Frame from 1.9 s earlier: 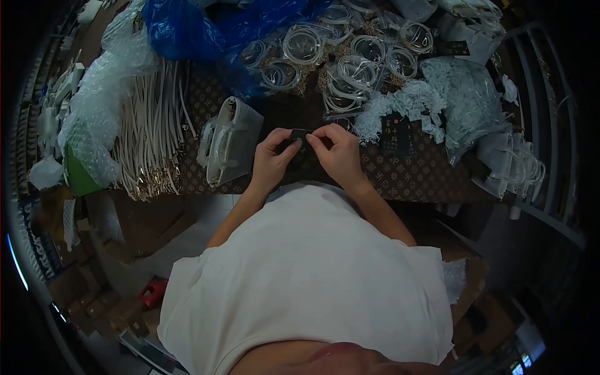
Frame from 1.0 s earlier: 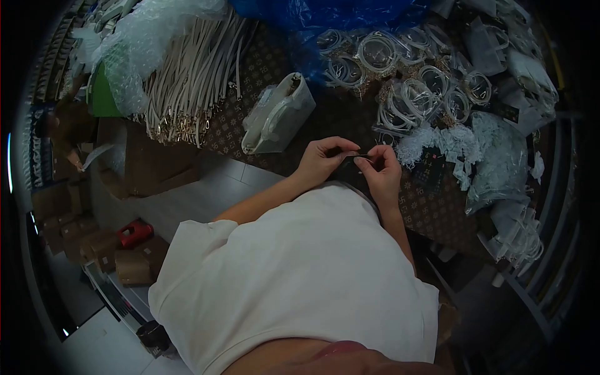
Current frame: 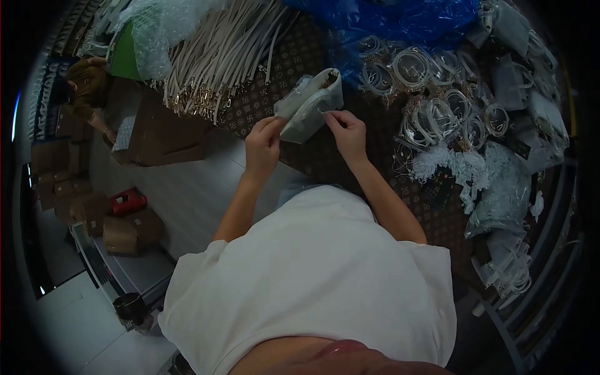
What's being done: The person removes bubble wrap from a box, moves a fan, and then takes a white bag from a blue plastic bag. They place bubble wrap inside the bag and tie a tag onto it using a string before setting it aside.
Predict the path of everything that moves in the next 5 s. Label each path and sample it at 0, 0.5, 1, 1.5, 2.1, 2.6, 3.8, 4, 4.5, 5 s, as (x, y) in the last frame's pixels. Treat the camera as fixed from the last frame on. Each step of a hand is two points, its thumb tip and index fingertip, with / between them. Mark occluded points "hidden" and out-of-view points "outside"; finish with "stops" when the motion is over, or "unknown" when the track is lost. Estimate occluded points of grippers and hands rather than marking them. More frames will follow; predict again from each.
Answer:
small white handbag: (310, 105) (311, 101) (310, 102) (308, 109) (307, 107) (307, 107) (309, 106) (300, 108) (491, 191) (482, 263)
dark hang tag: hidden hidden hidden hidden (302, 143) hidden (338, 139) (384, 138) (489, 142) (481, 223)
thin white tag string: (321, 112) (313, 121) (306, 130) (299, 137) (313, 138) (303, 136) hidden hidden hidden hidden
left hand: (280, 129)/(284, 118) (287, 124)/(292, 114) (289, 122)/(292, 116) (292, 153)/(292, 155) (302, 142)/(305, 144) (308, 142)/(310, 143) (289, 165)/(289, 166) (288, 163)/(287, 163) (283, 163)/(287, 157) (294, 152)/(292, 158)
right hand: (325, 118)/(325, 116) (304, 121)/(304, 116) (303, 120)/(303, 116) (312, 127)/(313, 118) (322, 144)/(321, 137) (317, 148)/(320, 141) (330, 98)/(330, 92) (326, 116)/(329, 117) (481, 216)/(484, 226) (472, 270)/(472, 275)

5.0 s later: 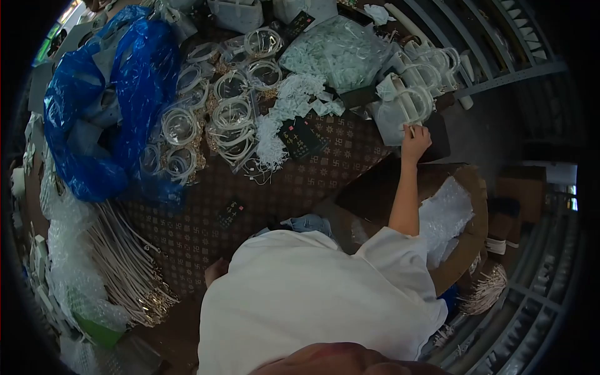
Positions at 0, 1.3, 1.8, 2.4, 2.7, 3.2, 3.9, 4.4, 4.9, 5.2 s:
small white handbag: (401, 111) (369, 126) stops
small white handbag: hidden hidden hidden hidden hidden (114, 103) (132, 234) (189, 265) (195, 260) (195, 249)
left hand: (220, 258)/(225, 260) (229, 215)/(216, 207) (197, 212)/(186, 207) (171, 236)/(159, 236) (170, 237)/(158, 236) (171, 238)/(158, 237) (171, 247)/(163, 240) (170, 264)/(169, 261) (192, 263)/(178, 257) (191, 258)/(183, 252)
right hand: (404, 126)/(409, 127) (270, 155)/(281, 158) (289, 133)/(297, 132) (287, 127)/(292, 125) (147, 138)/(146, 134) (122, 109)/(125, 106) (118, 200)/(122, 202) (216, 255)/(217, 252) (236, 254)/(227, 251) (293, 121)/(296, 116)

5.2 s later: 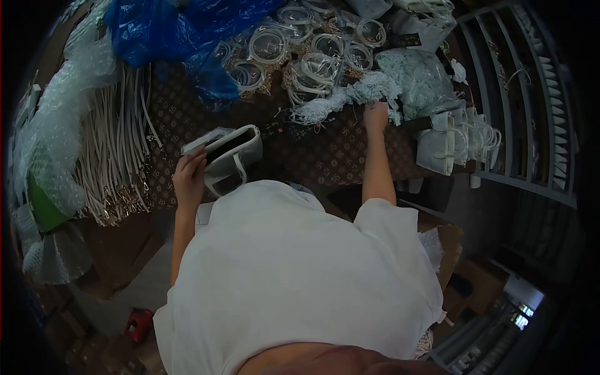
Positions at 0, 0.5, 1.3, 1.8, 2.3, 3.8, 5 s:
small white handbag: (228, 157) (222, 151) (226, 147) (231, 145) (235, 145) (230, 148) (230, 148)
coiled white strap in plastic: hidden hidden (248, 70) (215, 143) (230, 144) hidden hidden
left hand: (211, 166)/(207, 156) (214, 173)/(202, 149) (218, 172)/(203, 145) (222, 168)/(210, 141) (224, 167)/(217, 142) (169, 136)/(171, 134) (127, 134)/(126, 136)
right hand: (363, 106)/(367, 104) (374, 97)/(375, 95) (255, 77)/(251, 70) (236, 114)/(229, 111) (243, 142)/(239, 138) (204, 88)/(195, 88) (190, 93)/(175, 89)

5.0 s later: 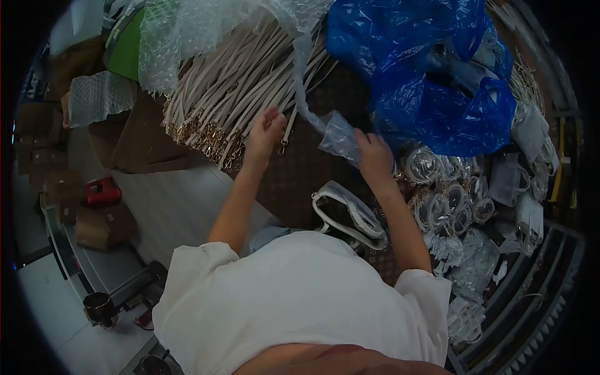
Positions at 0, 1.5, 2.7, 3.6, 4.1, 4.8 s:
small white handbag: (350, 217) (350, 217) (350, 220) (348, 219) (353, 229) (341, 231)
piece of bubble wrap: (336, 134) (340, 113) (342, 216) hidden hidden hidden
left hand: (288, 122)/(278, 112) (340, 148)/(328, 118) (326, 224)/(341, 210) (328, 212)/(328, 211) (334, 222)/(343, 221) (305, 231)/(314, 228)
right hand: (363, 148)/(357, 131) (341, 157)/(365, 130) (359, 224)/(360, 217) (346, 210)/(343, 206) (347, 225)/(341, 215) (317, 236)/(312, 224)

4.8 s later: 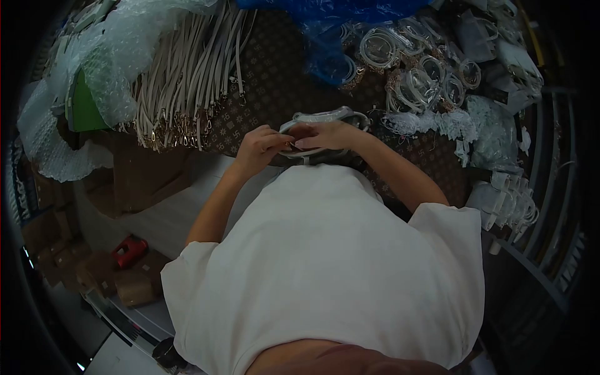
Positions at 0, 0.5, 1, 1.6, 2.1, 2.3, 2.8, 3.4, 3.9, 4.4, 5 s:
small white handbag: (323, 134) (321, 136) (300, 123) (310, 123) (316, 126) (315, 125) (279, 103) (272, 101) stops
dark hang tag: hidden hidden hidden hidden hidden (369, 126) (357, 130) (344, 135) (343, 129) (365, 141) (320, 154)
thin white tag string: hidden hidden hidden hidden hidden hidden hidden (402, 156) (438, 189) (379, 153) (325, 139)
left hand: (284, 146)/(290, 138) (284, 164)/(288, 158) (286, 163)/(284, 156) (291, 158)/(289, 152) (296, 166)/(294, 157) (285, 144)/(281, 128) (256, 117)/(256, 100) (337, 141)/(335, 124) (336, 133)/(332, 122) (357, 145)/(359, 130) (317, 158)/(321, 143)
right hand: (298, 146)/(292, 141) (295, 148)/(296, 144) (294, 128)/(298, 116) (304, 133)/(306, 128) (329, 86)/(333, 84) (379, 105)/(382, 105) (337, 142)/(340, 132) (416, 154)/(416, 156) (423, 180)/(427, 174) (391, 143)/(392, 145) (332, 141)/(335, 140)

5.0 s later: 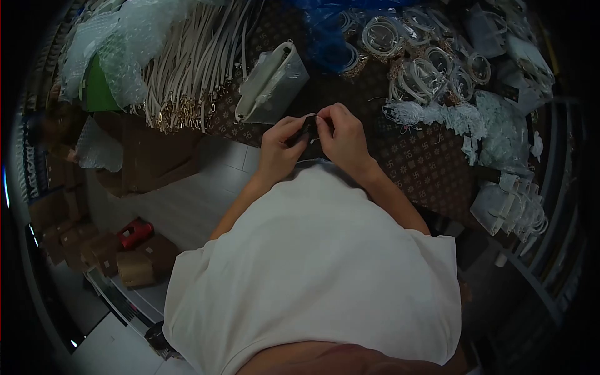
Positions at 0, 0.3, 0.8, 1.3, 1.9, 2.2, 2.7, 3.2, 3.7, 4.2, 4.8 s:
small white handbag: (272, 84) (272, 84) (272, 84) (272, 84) (271, 78) (269, 78) (247, 84) stops
dark hang tag: (306, 130) (279, 142) (265, 122) (273, 127) hidden hidden hidden hidden hidden hidden hidden
thin white tag string: (312, 116) (286, 127) (278, 111) (280, 115) hidden hidden hidden (273, 116) (278, 104) (268, 102) (257, 98)
left hand: (305, 136)/(310, 120) (277, 125)/(284, 122) (266, 112)/(264, 107) (268, 124)/(267, 120) (255, 100)/(258, 94) (256, 103)/(256, 99) (270, 138)/(269, 135) (260, 129)/(261, 127) (264, 113)/(265, 116) (249, 107)/(245, 108) (237, 97)/(232, 98)
right hand: (319, 118)/(323, 117) (290, 128)/(295, 125) (290, 114)/(292, 104) (288, 112)/(291, 110) (271, 98)/(268, 92) (273, 97)/(270, 89) (277, 103)/(281, 100) (283, 109)/(283, 110) (288, 104)/(289, 103) (280, 109)/(280, 108) (269, 103)/(270, 104)

